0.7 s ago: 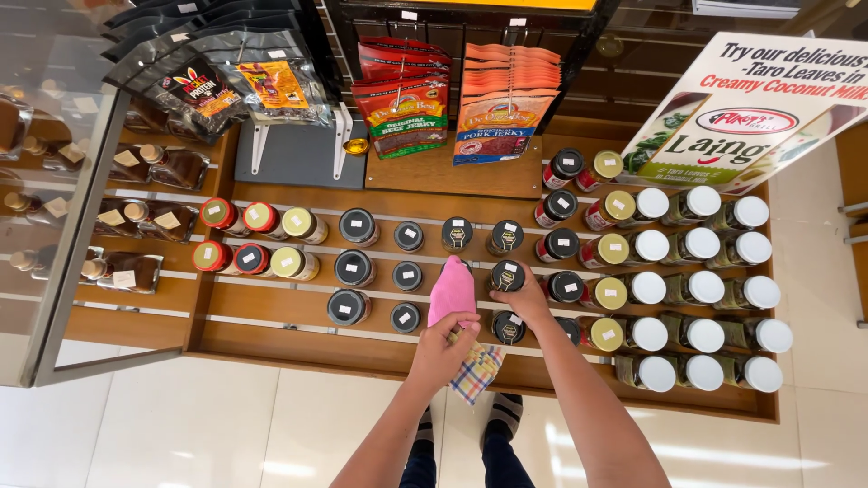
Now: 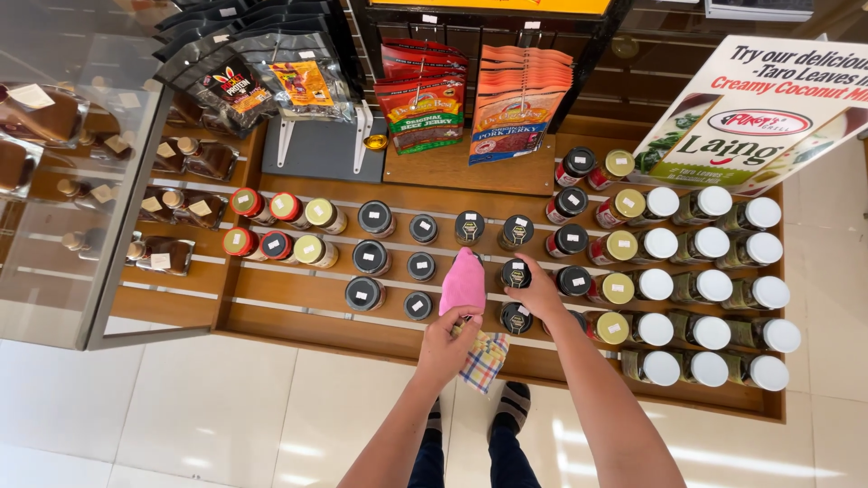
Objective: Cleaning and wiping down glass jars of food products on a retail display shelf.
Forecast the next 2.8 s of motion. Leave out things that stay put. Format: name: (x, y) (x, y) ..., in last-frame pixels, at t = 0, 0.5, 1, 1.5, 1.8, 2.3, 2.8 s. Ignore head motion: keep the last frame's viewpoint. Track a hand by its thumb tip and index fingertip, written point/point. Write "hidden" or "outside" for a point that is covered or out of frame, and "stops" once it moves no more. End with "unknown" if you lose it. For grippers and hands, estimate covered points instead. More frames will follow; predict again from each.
pink cloth: (462, 283) (462, 283) (462, 283) (462, 283) (470, 282) (458, 294) (453, 345)
plaid cloth: (484, 361) (444, 392) (404, 402) (355, 452) (355, 452) (355, 452) hidden
left hand: (477, 320)/(480, 313) (439, 326)/(443, 318) (423, 347)/(427, 336) (451, 331)/(451, 321) (471, 300)/(441, 260) (451, 297)/(448, 294) (421, 320)/(445, 312)
right hand: (504, 292)/(518, 255) (516, 331)/(534, 314) (460, 374)/(484, 337) (472, 374)/(504, 346) (505, 348)/(541, 328) (498, 338)/(541, 309) (500, 323)/(528, 303)

